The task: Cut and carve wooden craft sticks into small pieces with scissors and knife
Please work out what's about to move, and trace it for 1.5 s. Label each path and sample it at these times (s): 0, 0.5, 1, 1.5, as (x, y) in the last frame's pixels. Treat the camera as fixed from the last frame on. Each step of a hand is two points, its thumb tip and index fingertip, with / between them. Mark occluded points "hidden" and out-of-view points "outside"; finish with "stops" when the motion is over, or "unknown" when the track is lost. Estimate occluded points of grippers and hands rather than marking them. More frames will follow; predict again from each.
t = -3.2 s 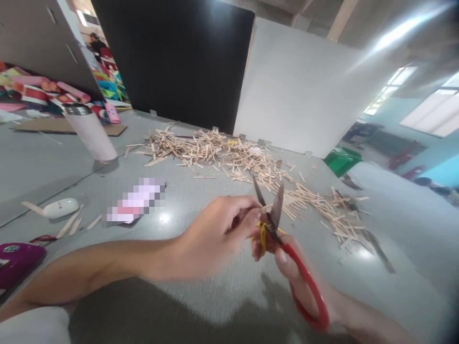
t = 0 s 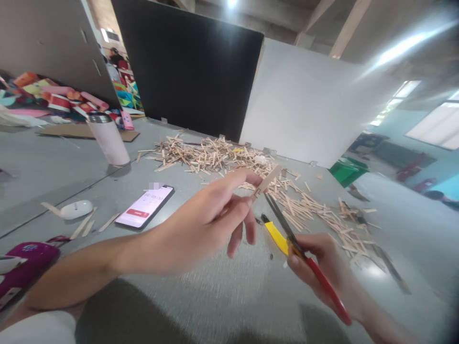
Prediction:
flat wooden craft stick: (265, 183) (268, 185) (269, 188) (255, 200)
left hand: (254, 197)/(264, 197) (257, 199)/(268, 197) (259, 200)/(271, 199) (268, 190)/(266, 214)
right hand: (283, 252)/(304, 270) (279, 254)/(315, 273) (281, 254)/(317, 271) (282, 252)/(312, 274)

